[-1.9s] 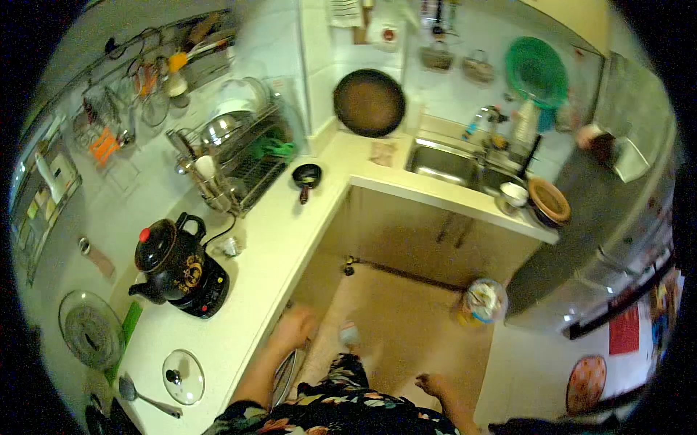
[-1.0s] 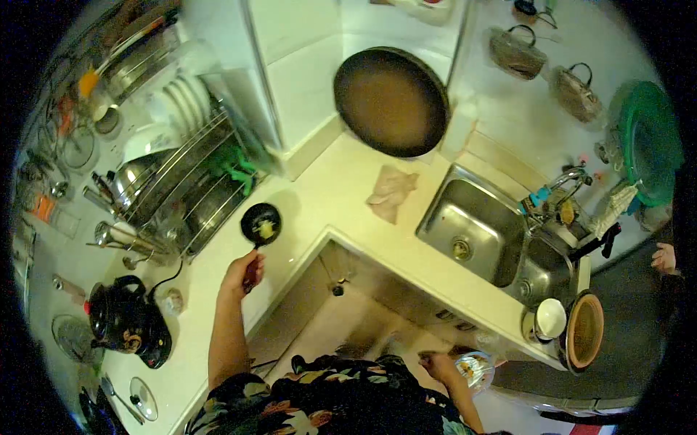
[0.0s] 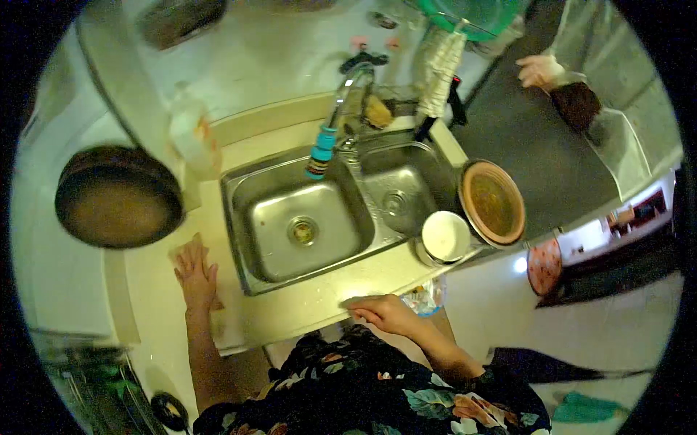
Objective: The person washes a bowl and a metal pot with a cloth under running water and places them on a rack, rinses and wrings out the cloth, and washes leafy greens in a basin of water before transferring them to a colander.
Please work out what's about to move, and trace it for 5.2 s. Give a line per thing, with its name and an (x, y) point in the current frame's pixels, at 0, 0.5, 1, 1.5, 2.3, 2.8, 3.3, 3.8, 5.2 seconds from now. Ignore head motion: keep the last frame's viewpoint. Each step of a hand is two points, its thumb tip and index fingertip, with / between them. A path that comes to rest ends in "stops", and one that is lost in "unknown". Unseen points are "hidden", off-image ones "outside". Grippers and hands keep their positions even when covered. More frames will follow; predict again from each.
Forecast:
beige rag: (194, 266) (170, 280) (161, 280) (159, 279) (159, 276) (164, 277) (168, 284) stops
white bowl: (445, 235) (445, 235) (386, 223) (315, 237) (315, 233) (315, 233) (315, 233) (315, 233) (296, 239)
small metal pot: (431, 253) (431, 253) (388, 248) (322, 252) (325, 238) stops
left hand: (211, 265)/(197, 243) (180, 269)/(169, 263) (189, 275)/(176, 269) (186, 274)/(176, 268) (186, 276)/(176, 271) (188, 271)/(182, 258) (301, 182)/(294, 155) (319, 167)/(308, 147) (303, 211)/(296, 205)
right hand: (358, 312)/(351, 305) (468, 257)/(465, 257) (409, 231)/(408, 221) (333, 227)/(332, 224) (345, 147)/(359, 147) (344, 150)/(349, 152) (345, 152)/(349, 154) (338, 161)/(348, 161) (438, 94)/(443, 94)

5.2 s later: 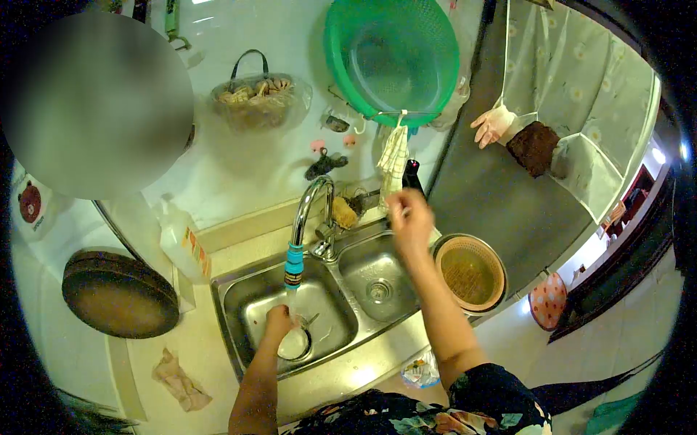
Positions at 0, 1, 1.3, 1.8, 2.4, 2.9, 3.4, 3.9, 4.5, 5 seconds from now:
white bowl: (292, 343) hidden hidden hidden (281, 354) (281, 354) (281, 354) (281, 354) (281, 354) (287, 340)
white checked dishcloth: (393, 163) (294, 324) (282, 328) (290, 327) (289, 333) (292, 323) (302, 306) (302, 304) (288, 329) (296, 315)
left hand: (295, 317)/(289, 312) (265, 320)/(287, 306) (265, 333)/(273, 316) (257, 334)/(256, 326) (258, 330)/(253, 319) (257, 334)/(252, 323) (247, 322)/(242, 315) (237, 307)/(239, 305) (267, 301)/(281, 305) (278, 335)/(273, 331)
right hand: (390, 200)/(396, 198) (305, 320)/(303, 318) (306, 314)/(311, 316) (316, 312)/(307, 293) (312, 321)/(313, 304) (328, 311)/(317, 299) (341, 279)/(334, 274) (338, 283)/(337, 275) (278, 311)/(280, 317) (294, 301)/(293, 297)

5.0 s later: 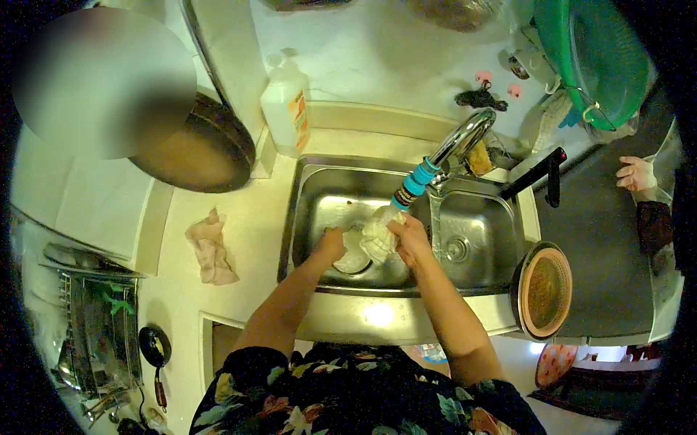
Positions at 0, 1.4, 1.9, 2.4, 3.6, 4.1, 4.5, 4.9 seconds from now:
white bowl: (351, 253) (355, 215) (367, 242) (357, 244) (360, 242) (358, 244) (360, 234) (362, 235)
white checked dishcloth: (379, 236) (418, 265) (360, 255) (359, 240) (368, 216) (359, 219) (354, 248) (373, 213)
left hand: (342, 242)/(339, 235) (347, 217)/(354, 198) (351, 225)/(348, 213) (344, 232)/(342, 228) (343, 224)/(347, 209) (344, 227)/(349, 212) (337, 226)/(334, 213) (343, 216)/(349, 201)
right hand: (387, 221)/(386, 216) (424, 255)/(423, 248) (352, 252)/(352, 246) (361, 228)/(364, 228) (374, 220)/(367, 204) (366, 227)/(367, 214) (365, 238)/(366, 234) (374, 216)/(377, 199)

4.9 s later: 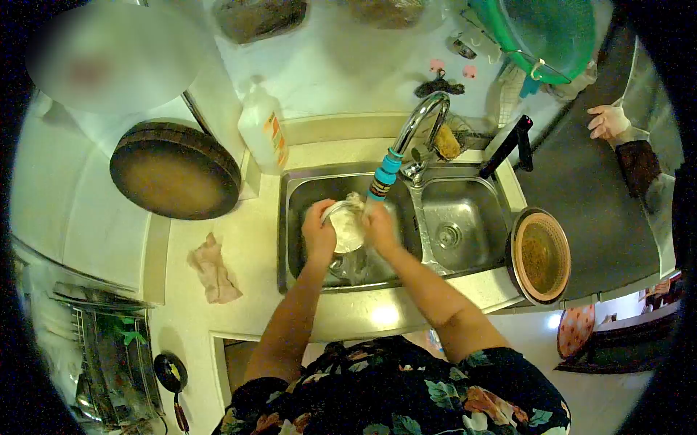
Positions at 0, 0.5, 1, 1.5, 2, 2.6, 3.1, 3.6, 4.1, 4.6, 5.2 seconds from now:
white bowl: (344, 227) (343, 223) (357, 219) (353, 231) (354, 218) (343, 228) (350, 220) (359, 231) (350, 234) (357, 249) (351, 250)
white checked dishcloth: (355, 211) (360, 241) (355, 241) (373, 246) (356, 241) (366, 249) (370, 253) (355, 222) (351, 226) (346, 225) (340, 224)
left hand: (328, 217)/(330, 202) (324, 220)/(317, 212) (368, 231)/(370, 228) (358, 220)/(354, 215) (362, 222)/(370, 222) (354, 225)/(366, 227) (349, 226)/(344, 225) (338, 216)/(344, 212) (335, 225)/(337, 226) (343, 224)/(345, 225) (343, 226)/(341, 225)
right hand: (356, 213)/(357, 198) (363, 248)/(366, 240) (363, 256)/(352, 233) (375, 219)/(359, 226) (362, 250)/(355, 229) (368, 230)/(368, 223) (373, 230)/(361, 234) (358, 221)/(357, 208) (352, 239)/(351, 233) (355, 238)/(356, 232) (344, 228)/(345, 218)

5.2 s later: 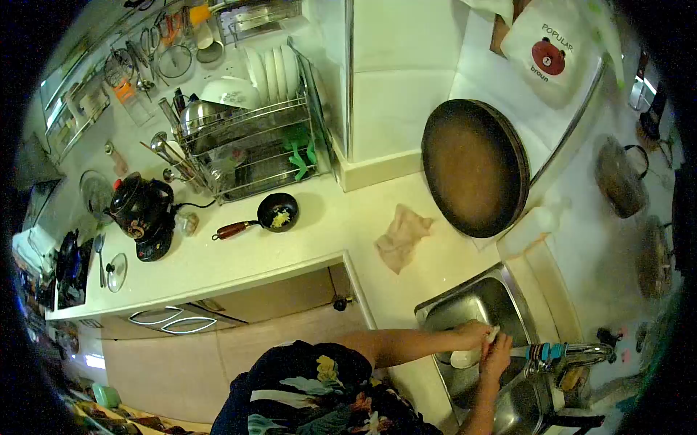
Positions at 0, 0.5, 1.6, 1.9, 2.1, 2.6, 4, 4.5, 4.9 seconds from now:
white bowl: (466, 351) (484, 336) (507, 325) (489, 307) (421, 235) (245, 159) (276, 166) stops
white checked dishcloth: (492, 335) hidden (471, 360) (479, 350) (475, 353) hidden (437, 372) (487, 365) (477, 350)
left hand: (485, 336)/(485, 333) (479, 322)/(493, 315) (499, 322)/(511, 310) (478, 294)/(494, 279) (399, 226)/(402, 212) (235, 167)/(225, 158) (459, 360)/(454, 365) (468, 353)/(462, 357) (456, 358)/(453, 362)
right hand: (490, 339)/(498, 337) (485, 350)/(489, 350) (485, 354)/(479, 354) (488, 354)/(484, 347) (492, 341)/(487, 342) (484, 346)/(486, 345) (452, 364)/(446, 369) (489, 360)/(486, 360) (486, 343)/(477, 348)

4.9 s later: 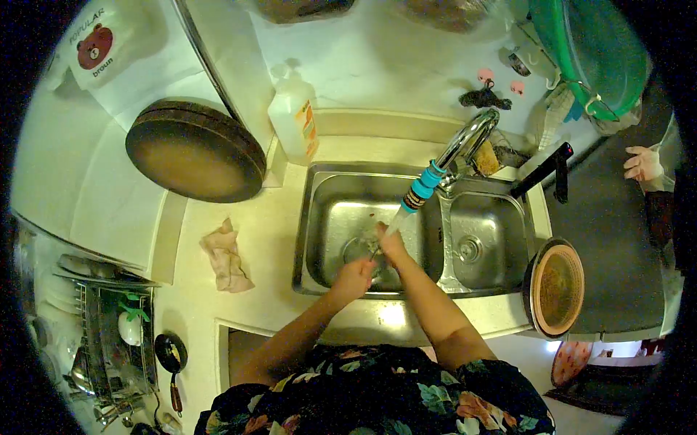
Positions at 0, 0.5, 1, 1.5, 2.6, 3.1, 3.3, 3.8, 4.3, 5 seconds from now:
white checked dishcloth: (381, 233) (378, 246) (387, 243) (383, 235) (369, 243) (368, 243) (378, 245) (395, 258) (384, 242) (380, 234)
metal spoon: (376, 257) (368, 253) (360, 250) (370, 251) (361, 257) (376, 229) (381, 219) (374, 230) (378, 225) (375, 223)
left hand: (369, 265)/(374, 268) (367, 249)/(362, 266) (351, 258)/(348, 259) (358, 270)/(366, 273) (361, 268)/(365, 273) (365, 260)/(366, 265) (360, 253)/(359, 257) (360, 204)/(367, 206) (373, 212)/(378, 211) (372, 213)/(378, 211)
right hand: (377, 222)/(380, 230) (379, 259)/(369, 234) (381, 238)/(380, 231) (377, 229)/(381, 230) (375, 231)/(377, 226) (375, 233)/(368, 236) (379, 239)/(376, 239) (393, 255)/(395, 255) (381, 236)/(380, 243) (376, 232)/(380, 241)

